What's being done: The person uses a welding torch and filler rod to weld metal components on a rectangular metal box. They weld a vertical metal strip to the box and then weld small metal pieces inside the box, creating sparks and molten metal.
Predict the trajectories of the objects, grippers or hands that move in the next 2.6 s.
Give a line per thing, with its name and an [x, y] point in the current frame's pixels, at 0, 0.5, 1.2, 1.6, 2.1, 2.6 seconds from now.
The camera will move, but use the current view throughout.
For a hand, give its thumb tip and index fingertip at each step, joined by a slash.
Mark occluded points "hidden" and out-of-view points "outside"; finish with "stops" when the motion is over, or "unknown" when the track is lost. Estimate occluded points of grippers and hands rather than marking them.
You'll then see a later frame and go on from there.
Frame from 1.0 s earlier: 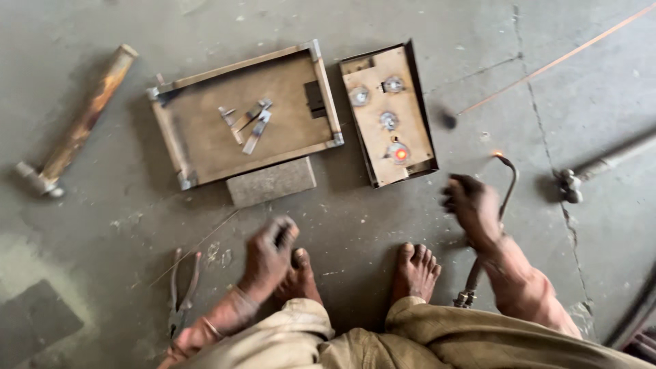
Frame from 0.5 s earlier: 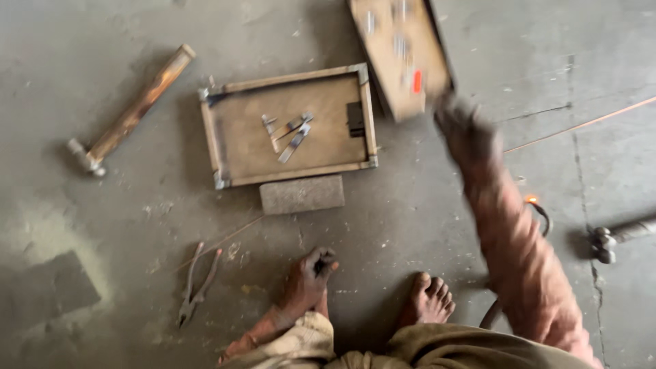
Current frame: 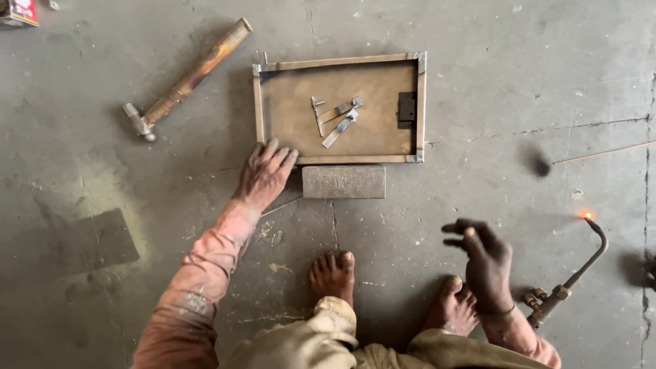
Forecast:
large rectangular metal tray: [339, 110] [353, 30] [392, 67] stops
gray rectangular block: [343, 182] [343, 182] [344, 163] [351, 206] [319, 220] [317, 207]
left hand: [284, 160]/[293, 149] [278, 34]/[264, 6] [351, 187]/[333, 143] [366, 227]/[327, 190] [338, 230]/[301, 211] [340, 220]/[301, 200]
right hand: [467, 226]/[457, 218] [444, 242]/[435, 237] [419, 249]/[415, 241] [407, 249]/[405, 240] [404, 261]/[402, 252] [408, 263]/[407, 253]

